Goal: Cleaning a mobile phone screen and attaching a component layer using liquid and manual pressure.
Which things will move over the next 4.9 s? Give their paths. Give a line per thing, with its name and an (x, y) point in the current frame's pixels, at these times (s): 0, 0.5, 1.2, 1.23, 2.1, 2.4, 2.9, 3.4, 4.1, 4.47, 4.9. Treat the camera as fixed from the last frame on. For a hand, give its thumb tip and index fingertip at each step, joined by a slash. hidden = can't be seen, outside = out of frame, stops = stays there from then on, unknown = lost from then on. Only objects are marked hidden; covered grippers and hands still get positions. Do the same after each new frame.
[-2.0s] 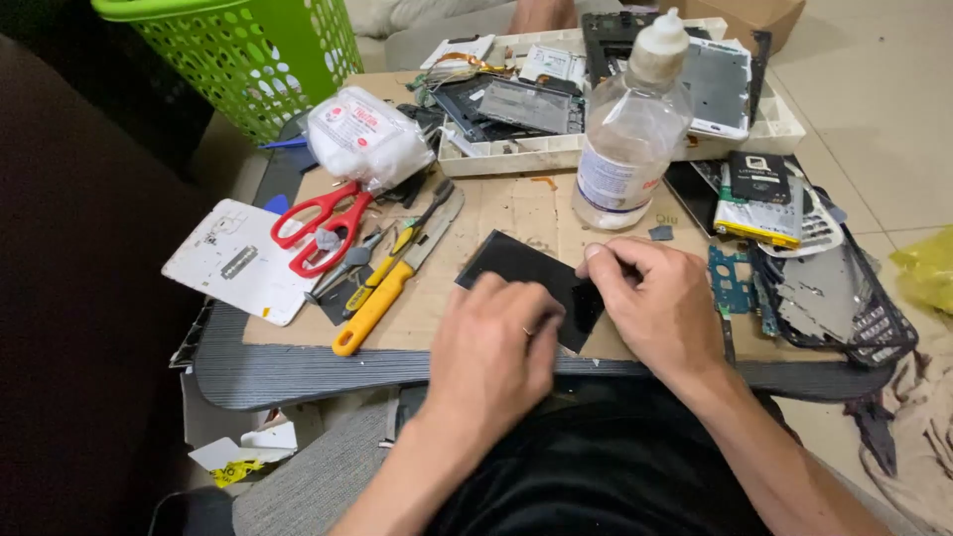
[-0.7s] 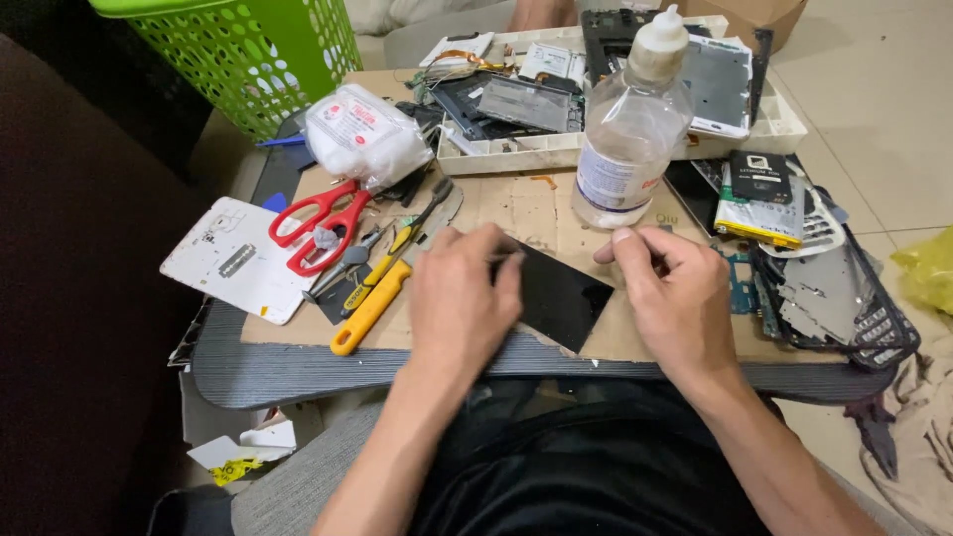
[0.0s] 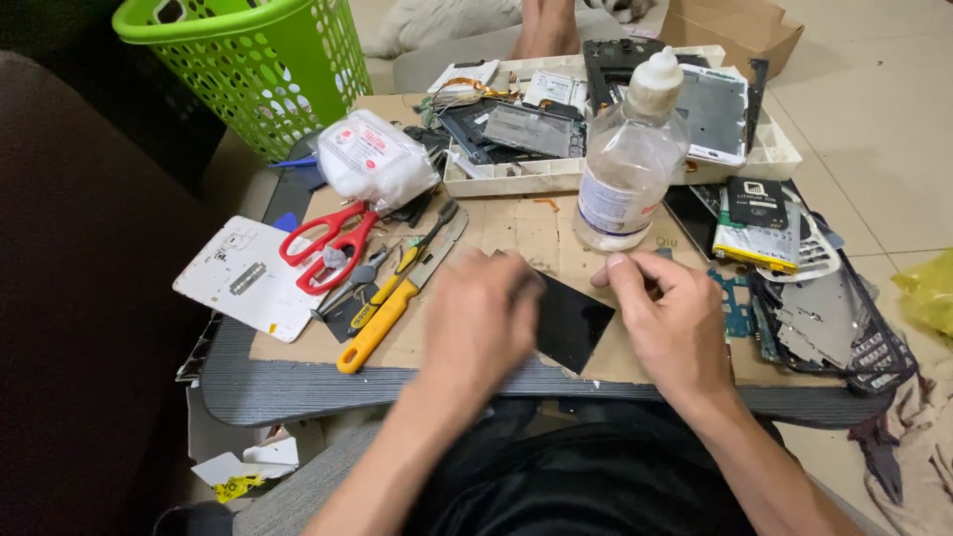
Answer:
black phone screen panel: (554, 313) (533, 303) (533, 294) (539, 289) (557, 277) (550, 275) (544, 298) (576, 309) stops
metal tweezers: (520, 286) (422, 249) (383, 264) (383, 265) (460, 291) (464, 321) stops
plastic bag of cotton wool: (375, 161) (375, 161) (375, 161) (375, 161) (375, 161) (375, 161) (375, 161) (393, 157) (403, 174) (404, 158) (382, 173)
left hand: (528, 293)/(527, 287) (441, 253)/(432, 247) (418, 264)/(411, 255) (417, 266)/(411, 257) (472, 301)/(465, 285) (375, 243)/(369, 228) (356, 237)/(332, 212) (334, 174)/(350, 181) (447, 232)/(457, 235) (445, 231)/(450, 238) (398, 174)/(455, 198)
right hand: (618, 264)/(595, 291) (567, 351)/(608, 272) (582, 300)/(584, 289) (586, 297)/(583, 282) (634, 248)/(575, 251) (627, 253)/(564, 238) (612, 252)/(596, 237) (479, 227)/(467, 227) (466, 197)/(458, 235) (473, 195)/(464, 227) (458, 215)/(449, 244)

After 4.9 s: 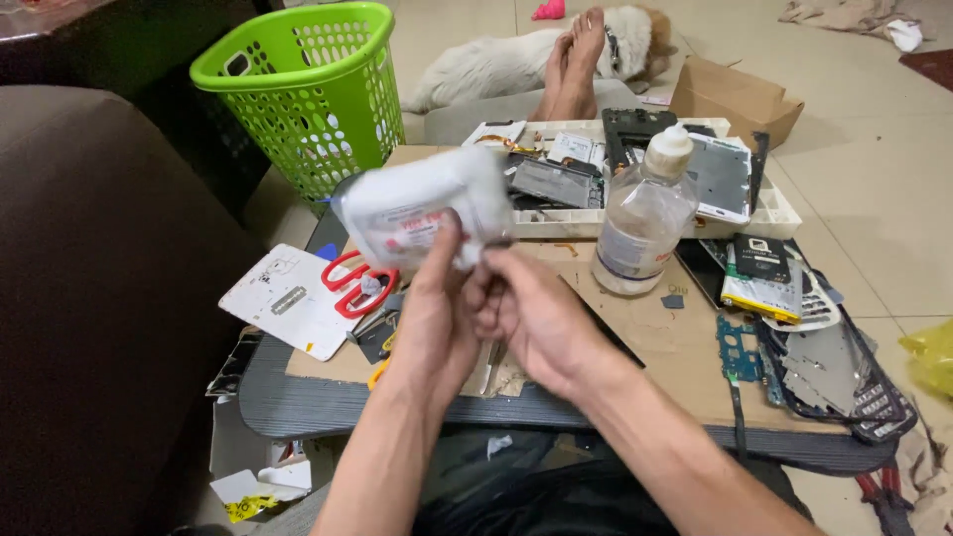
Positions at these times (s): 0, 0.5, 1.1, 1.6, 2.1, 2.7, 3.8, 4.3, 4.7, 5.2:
plastic bag of cotton wool: (424, 208) (450, 211) (384, 188) (434, 177) (443, 213) (446, 223) stops
small white cotton wad: hidden (500, 257) (539, 248) (550, 256) (585, 261) (583, 300) (560, 324) (572, 339) (592, 343) (582, 338)
left hand: (445, 210)/(486, 233) (476, 204)/(469, 229) (397, 177)/(400, 208) (449, 189)/(424, 218) (439, 229)/(392, 249) (582, 313)/(587, 295) (549, 339)/(549, 326) (582, 371)/(580, 346) (613, 400)/(602, 349) (609, 421)/(586, 348)
right hand: (490, 248)/(481, 273) (508, 269)/(502, 312) (548, 259)/(548, 263) (546, 270)/(548, 272) (566, 259)/(559, 260) (595, 299)/(589, 289) (586, 385)/(636, 328) (600, 390)/(632, 332) (606, 392)/(635, 331) (601, 386)/(636, 332)

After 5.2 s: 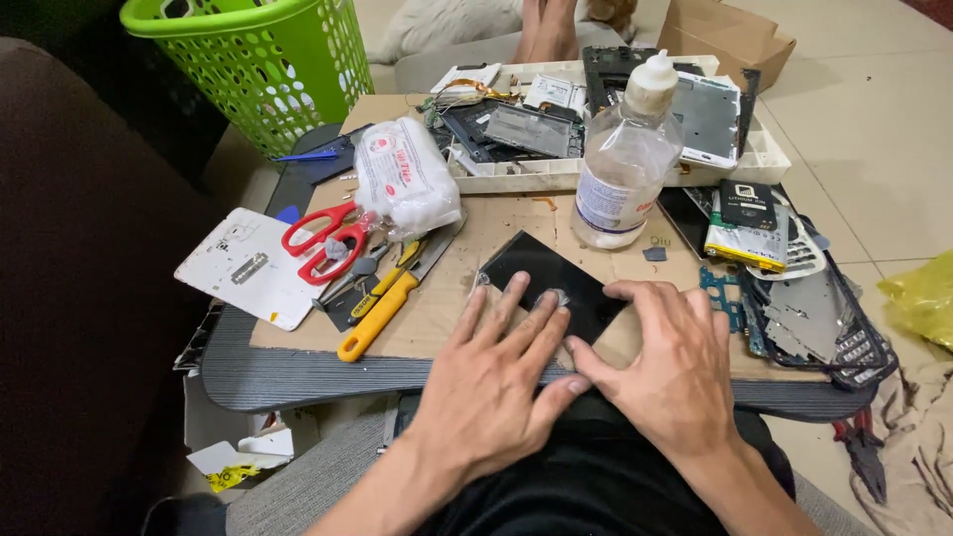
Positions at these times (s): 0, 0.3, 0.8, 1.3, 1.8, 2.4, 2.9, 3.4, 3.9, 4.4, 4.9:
left hand: (581, 383)/(560, 309) (579, 398)/(572, 318) (544, 340)/(508, 268) (609, 415)/(573, 304) (578, 364)/(549, 273) (564, 327)/(541, 275) (576, 320)/(534, 274) (561, 287)/(526, 250) (604, 339)/(575, 274) (570, 290)/(542, 244) (584, 300)/(558, 248)

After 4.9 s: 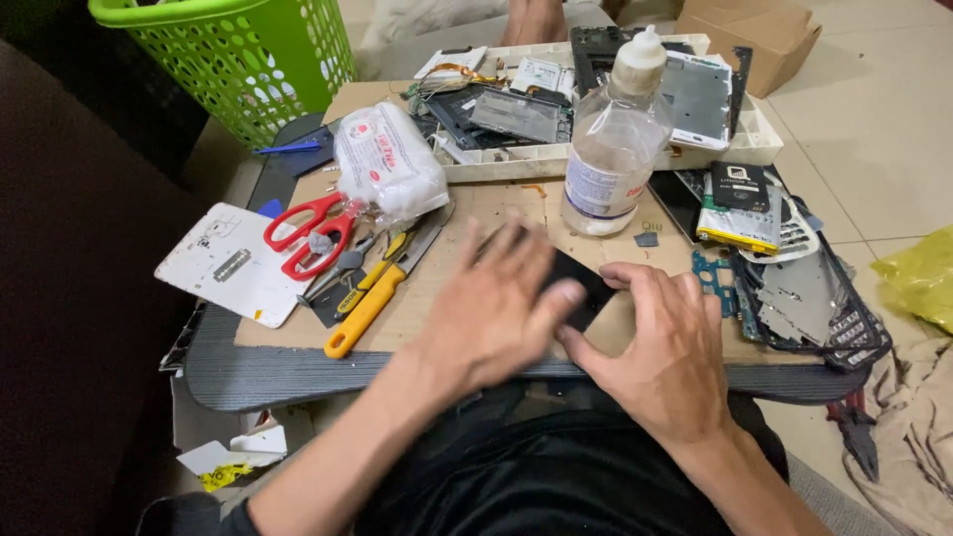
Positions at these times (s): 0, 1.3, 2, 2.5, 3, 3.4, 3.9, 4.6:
left hand: (572, 286)/(546, 234) (537, 358)/(514, 281) (546, 314)/(525, 260) (571, 335)/(565, 276) (537, 278)/(526, 232) (537, 274)/(524, 226) (555, 293)/(533, 238) (547, 275)/(517, 223)

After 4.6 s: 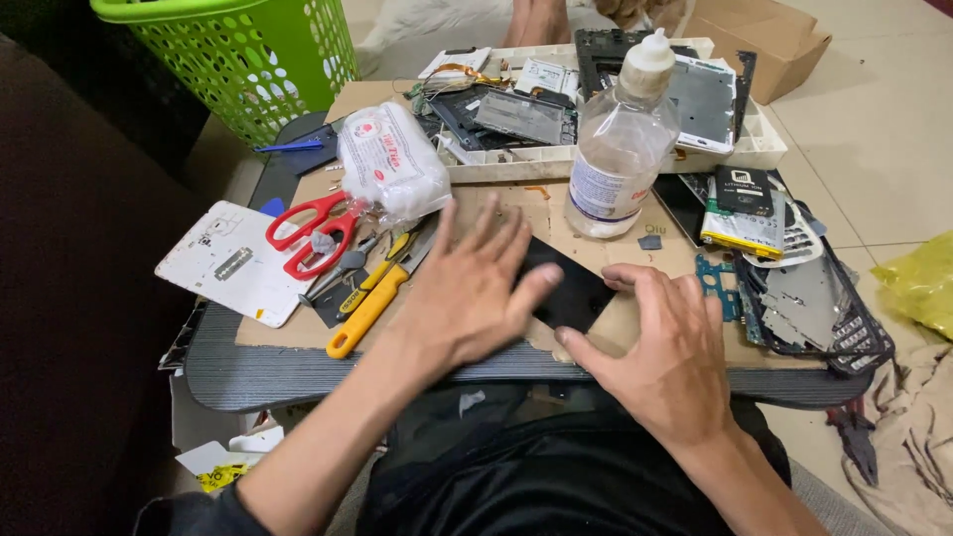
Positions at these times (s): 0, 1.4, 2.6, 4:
small white cotton wad: hidden (540, 266) (476, 258) (521, 247)
left hand: (553, 273)/(522, 221) (532, 301)/(535, 266) (518, 285)/(484, 247) (566, 274)/(533, 238)

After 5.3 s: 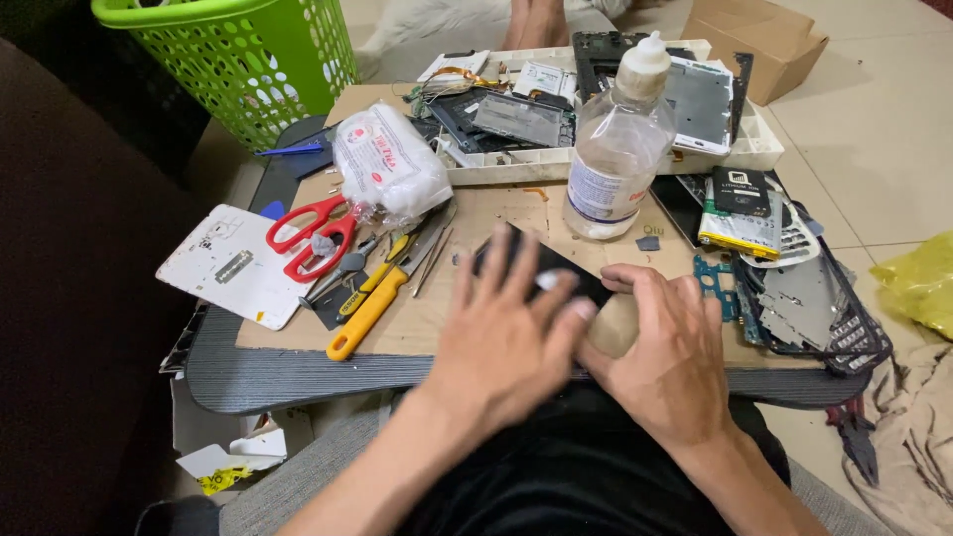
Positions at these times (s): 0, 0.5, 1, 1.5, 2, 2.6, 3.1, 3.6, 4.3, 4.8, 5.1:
black phone screen panel: (543, 272) (543, 272) (543, 272) (543, 272) (512, 265) (501, 260) (509, 265) (518, 268) (513, 282) (570, 305) (558, 292)
small white cotton wad: (549, 278) (518, 244) (543, 261) (575, 282) (543, 254) (556, 259) (538, 253) (534, 275) (470, 232) (498, 267) (519, 305)
left hand: (583, 315)/(565, 276) (546, 266)/(534, 232) (579, 282)/(563, 259) (594, 313)/(595, 275) (578, 280)/(560, 251) (590, 283)/(580, 259) (562, 272)/(556, 250) (518, 289)/(514, 270) (470, 248)/(467, 245) (490, 288)/(493, 272) (506, 324)/(514, 311)
right hand: (570, 337)/(606, 274) (568, 342)/(608, 275) (567, 342)/(608, 270) (568, 338)/(611, 267) (566, 332)/(620, 261) (567, 356)/(574, 316) (565, 359)/(570, 318) (563, 306)/(582, 240) (548, 279)/(559, 296) (598, 330)/(589, 333) (583, 306)/(577, 324)

